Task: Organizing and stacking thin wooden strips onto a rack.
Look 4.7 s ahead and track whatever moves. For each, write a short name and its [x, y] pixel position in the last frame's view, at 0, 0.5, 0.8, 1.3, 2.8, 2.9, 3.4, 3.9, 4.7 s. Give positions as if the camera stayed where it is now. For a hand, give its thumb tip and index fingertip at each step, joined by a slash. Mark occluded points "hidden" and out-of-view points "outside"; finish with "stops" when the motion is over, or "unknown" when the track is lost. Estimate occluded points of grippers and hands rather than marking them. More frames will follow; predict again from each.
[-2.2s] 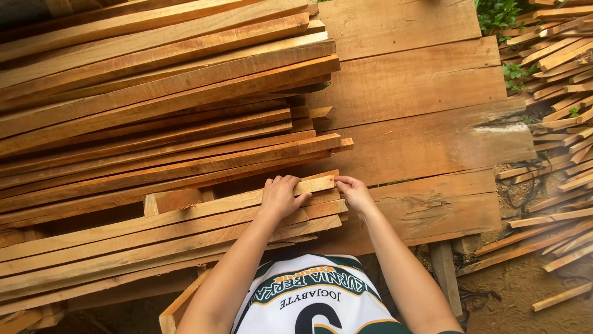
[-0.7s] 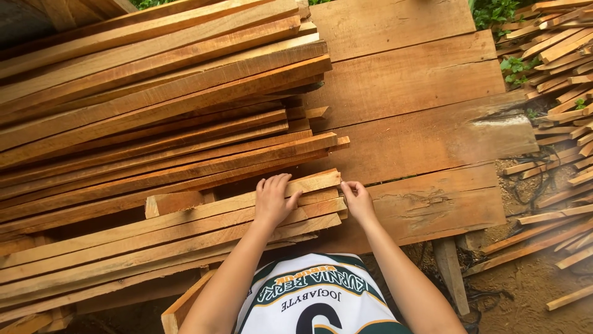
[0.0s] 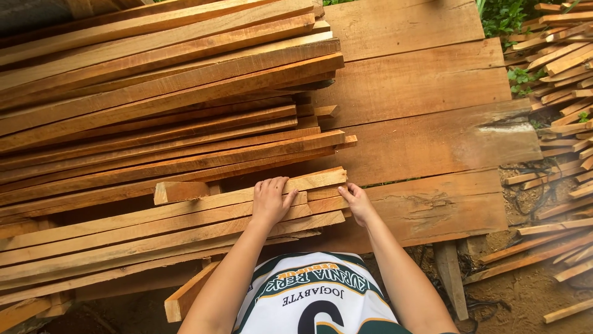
left hand: [295, 191]/[287, 180] [296, 191]/[288, 180] [296, 192]/[287, 180] [295, 193]/[287, 180] [280, 198]/[268, 181] stops
right hand: [338, 188]/[338, 184] [345, 186]/[342, 183] [346, 186]/[343, 183] [353, 163]/[342, 166] [344, 199]/[348, 196] [345, 204]/[354, 194] [345, 208]/[343, 195] [370, 187]/[371, 185] [326, 229]/[327, 213]

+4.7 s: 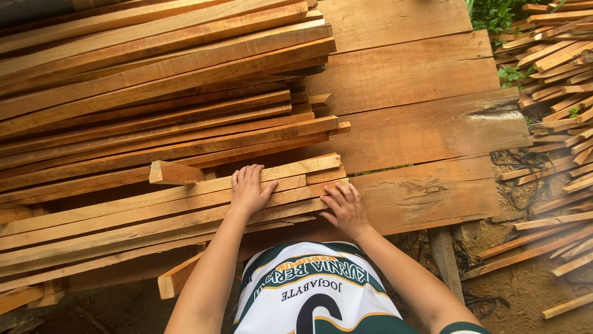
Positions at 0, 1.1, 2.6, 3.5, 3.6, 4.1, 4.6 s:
left hand: [275, 182]/[262, 167] [275, 182]/[262, 166] [284, 206]/[278, 179] [291, 204]/[283, 177] [290, 203]/[284, 177] [293, 202]/[286, 177] [280, 190]/[277, 178]
right hand: [320, 212]/[321, 196] [346, 167]/[343, 168] [336, 149]/[328, 147] [335, 150]/[326, 146] [335, 151]/[326, 147] [335, 151]/[327, 147] [307, 187]/[312, 172]

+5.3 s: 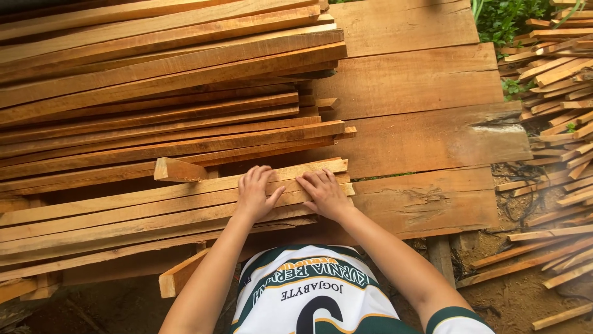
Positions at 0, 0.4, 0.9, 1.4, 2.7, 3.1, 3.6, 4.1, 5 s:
orange-tan wooden strip: [165, 206] [172, 205] [180, 203] [173, 203] [162, 198] stops
left hand: [284, 189]/[275, 172] [283, 188]/[264, 168] [285, 191]/[264, 167] [289, 192]/[265, 167] [276, 212]/[263, 167] [271, 213]/[263, 169] [273, 212]/[264, 168] [228, 216]/[227, 185] [101, 238]/[85, 205]
right hand: [305, 204]/[297, 178] [346, 198]/[342, 172] [365, 180]/[370, 173] [348, 177]/[351, 174] [360, 149]/[345, 158] [343, 159]/[340, 156] [355, 183]/[351, 182] [234, 212]/[233, 207] [196, 223]/[196, 194]

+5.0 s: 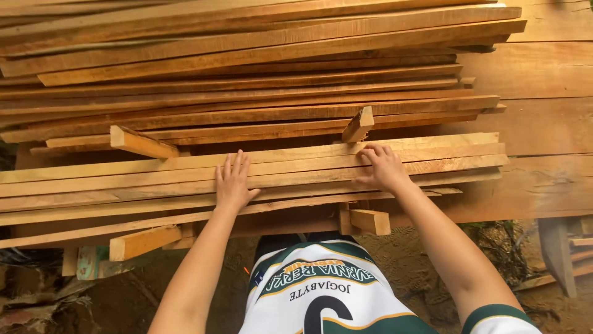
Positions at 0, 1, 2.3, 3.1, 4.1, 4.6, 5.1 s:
wooden strip with rough knotted end: [248, 209] [256, 208] [256, 199] [252, 199] [246, 201] stops
left hand: [258, 192]/[248, 158] [228, 216]/[224, 206] [228, 209]/[219, 188] [229, 209]/[217, 172] [341, 198]/[344, 155] stops
right hand: [357, 181]/[359, 153] [265, 212]/[260, 198] [272, 197]/[272, 191] [269, 200]/[275, 190] [497, 156]/[496, 156] [494, 160]/[495, 168] [495, 161]/[491, 181]

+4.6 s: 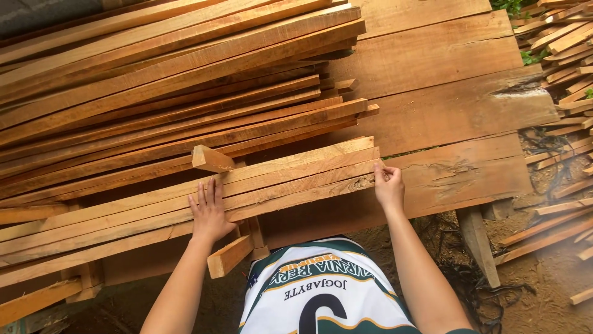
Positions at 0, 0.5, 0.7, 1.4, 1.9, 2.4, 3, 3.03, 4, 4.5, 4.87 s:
left hand: [231, 225]/[219, 180] [233, 226]/[219, 181] [233, 224]/[218, 181] [335, 201]/[335, 158] [352, 198]/[347, 153] [349, 198]/[347, 154] [304, 198]/[303, 164] [299, 197]/[297, 165] [121, 255]/[107, 212] [125, 253]/[114, 222] [125, 254]/[111, 224]
right hand: [374, 165]/[384, 170] [379, 165]/[382, 184] [388, 148]/[388, 161] [373, 151]/[370, 138] [370, 147]/[368, 130] [369, 135]/[359, 130] [309, 161]/[308, 154] [301, 164]/[301, 157] [118, 260]/[104, 215] [133, 251]/[112, 215] [109, 246]/[111, 208]

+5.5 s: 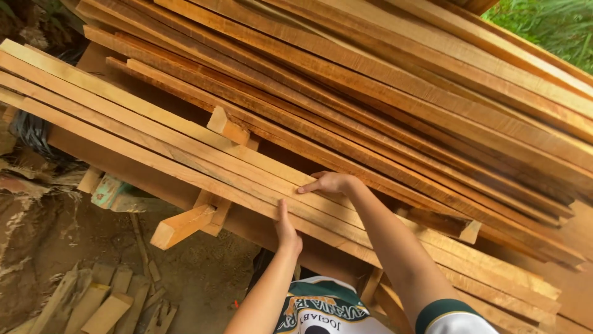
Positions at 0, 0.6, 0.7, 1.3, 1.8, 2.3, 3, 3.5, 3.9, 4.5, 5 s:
pale yellow wooden strip: [283, 172] [292, 175] [291, 174] [285, 172] [245, 158] [207, 140] [211, 140] [211, 138] [200, 133] [209, 135] [210, 136]
orange-tan wooden strip: [277, 183] [287, 187] [285, 185] [279, 184] [239, 171] [199, 150] [203, 151] [203, 150] [192, 146] [202, 149] [202, 150]
wooden strip with rough knotted end: [266, 209] [277, 212] [275, 210] [273, 205] [273, 205] [235, 197] [226, 194] [200, 179] [200, 179] [197, 179] [173, 167]
left hand: [281, 195]/[278, 199] [304, 209]/[303, 212] [305, 208]/[306, 214] [176, 240]/[181, 228] [129, 161]/[170, 176] [157, 161]/[179, 156] [188, 171]/[201, 164] [197, 186]/[206, 177] [201, 183]/[211, 180] [188, 172]/[195, 175] [140, 150]/[150, 155]
right hand: [302, 190]/[310, 185] [322, 198]/[329, 195] [319, 196]/[327, 191] [284, 189]/[310, 173] [179, 159]/[181, 145] [144, 101]/[194, 125] [150, 111]/[190, 126] [161, 121]/[191, 122] [143, 120]/[186, 126] [160, 129]/[192, 132] [159, 130]/[190, 131]

